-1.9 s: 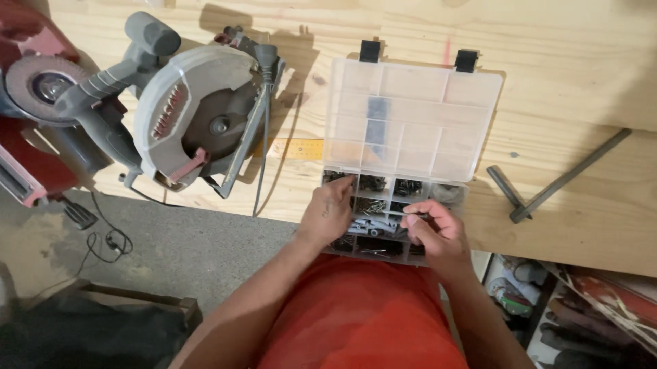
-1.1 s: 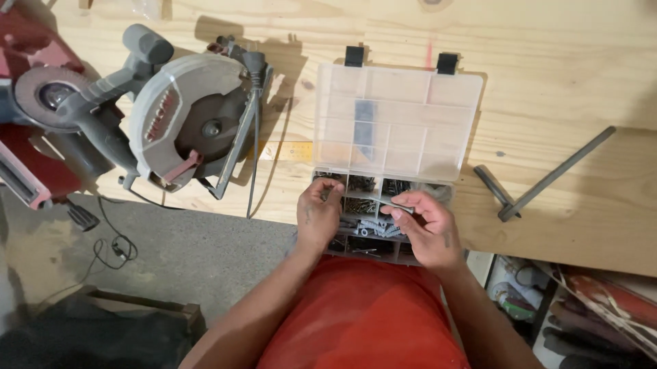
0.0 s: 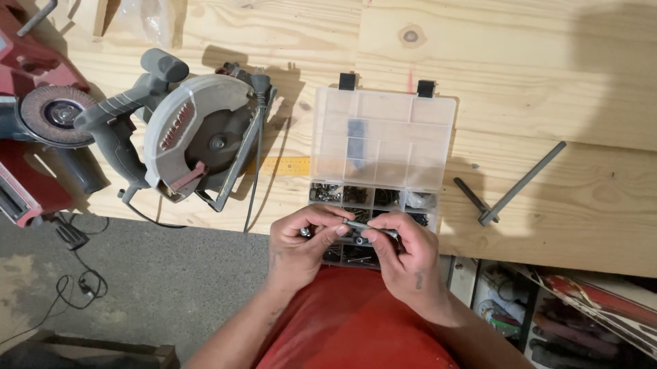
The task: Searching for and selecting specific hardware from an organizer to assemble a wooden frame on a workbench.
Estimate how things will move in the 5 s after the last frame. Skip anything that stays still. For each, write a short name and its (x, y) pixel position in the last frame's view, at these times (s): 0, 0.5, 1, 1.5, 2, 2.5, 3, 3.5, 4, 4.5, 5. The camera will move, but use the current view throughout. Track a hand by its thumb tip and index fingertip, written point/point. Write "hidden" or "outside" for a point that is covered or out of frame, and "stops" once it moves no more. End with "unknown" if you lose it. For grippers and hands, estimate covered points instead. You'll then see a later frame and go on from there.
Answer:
long steel bolt: (368, 228) (362, 227) (355, 227) (356, 228) (337, 240) (329, 245) (356, 228) (329, 207) stops
steel hex-head bolt: (306, 233) (300, 233) (300, 232) (295, 229) (284, 240) (283, 244) hidden hidden hidden hidden hidden
left hand: (347, 229)/(344, 226) (344, 224)/(339, 224) (350, 225)/(345, 223) (342, 223)/(338, 221) (329, 236)/(326, 235) (313, 237)/(315, 231) (289, 212)/(288, 206) (289, 215)/(288, 208) (279, 216)/(284, 204) (281, 215)/(287, 207) (274, 211)/(278, 202)
right hand: (368, 233)/(371, 225) (357, 231)/(356, 223) (359, 228)/(353, 239) (352, 223)/(351, 224) (333, 243)/(336, 262) (320, 245)/(325, 245) (349, 232)/(350, 234) (334, 213)/(324, 205) (334, 208)/(320, 198) (333, 211)/(324, 195) (328, 215)/(327, 204)

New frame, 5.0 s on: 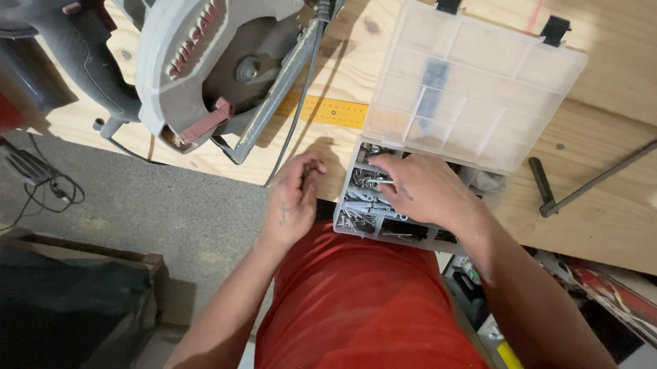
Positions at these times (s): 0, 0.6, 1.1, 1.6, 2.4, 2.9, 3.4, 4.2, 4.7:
long steel bolt: (381, 181) (343, 178) (330, 146) (385, 195) hidden hidden (25, 243) outside outside
left hand: (315, 174)/(323, 164) (311, 185)/(309, 172) (300, 187)/(301, 168) (309, 191)/(312, 172) (238, 339)/(251, 312) (164, 354)/(174, 349) outside/(82, 368) outside outside
right hand: (380, 189)/(377, 171) (336, 167)/(339, 175) (325, 155)/(325, 143) (383, 184)/(376, 197) (211, 120)/(208, 121) unknown

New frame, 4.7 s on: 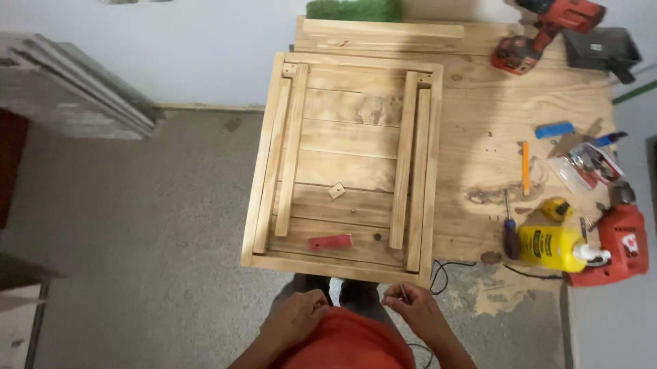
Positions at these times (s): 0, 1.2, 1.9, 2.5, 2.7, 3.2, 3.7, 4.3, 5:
long steel bolt: (403, 294) hidden hidden hidden hidden (430, 227) (479, 256) (524, 290) (527, 292)
steel hex-head bolt: hidden (397, 83) hidden hidden hidden (374, 147) (399, 222) (431, 268) (431, 258)
long silver bolt with nut: hidden hidden hidden hidden hidden (400, 160) (434, 239) (473, 272) (473, 273)
left hand: (328, 306)/(325, 312) (405, 83)/(408, 83) (406, 79)/(401, 91) (401, 78)/(403, 86) (398, 87)/(401, 91) (381, 152)/(389, 156) (419, 235)/(422, 231) (450, 279)/(464, 265) (454, 263)/(444, 285)
right hand: (383, 300)/(385, 302) (360, 268)/(362, 269) (357, 280)/(359, 281) (355, 289)/(360, 290) (357, 277)/(357, 277) (408, 220)/(402, 222) (439, 251)/(457, 241) (482, 278)/(492, 271) (487, 278)/(498, 274)

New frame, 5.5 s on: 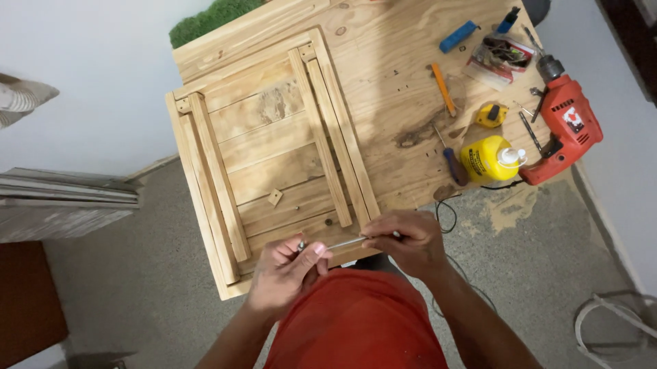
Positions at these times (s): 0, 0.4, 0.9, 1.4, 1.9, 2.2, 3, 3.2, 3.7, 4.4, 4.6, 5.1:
long steel bolt: (395, 235) (389, 228) (389, 234) (392, 234) (391, 229) (389, 233) (385, 231) (383, 233) (361, 171) hidden hidden hidden
long silver bolt with nut: (346, 243) (348, 238) (349, 246) (349, 240) (348, 241) (353, 248) (356, 252) (351, 247) (324, 177) (303, 59) (300, 52) (298, 51)
left hand: (322, 248)/(329, 261) (321, 244)/(334, 240) (329, 246)/(335, 268) (330, 254)/(336, 260) (334, 252)/(340, 238) (326, 251)/(334, 247) (346, 268)/(349, 258) (330, 257)/(334, 283) (305, 180)/(310, 180) (293, 55)/(292, 59) (291, 54)/(291, 59) (288, 50)/(287, 55)
right hand: (360, 244)/(364, 234) (365, 232)/(368, 230) (366, 238)/(368, 237) (361, 243)/(362, 234) (363, 237)/(361, 231) (370, 230)/(377, 247) (370, 234)/(370, 241) (359, 243)/(359, 237) (341, 179)/(342, 168) (378, 120)/(383, 120) stops

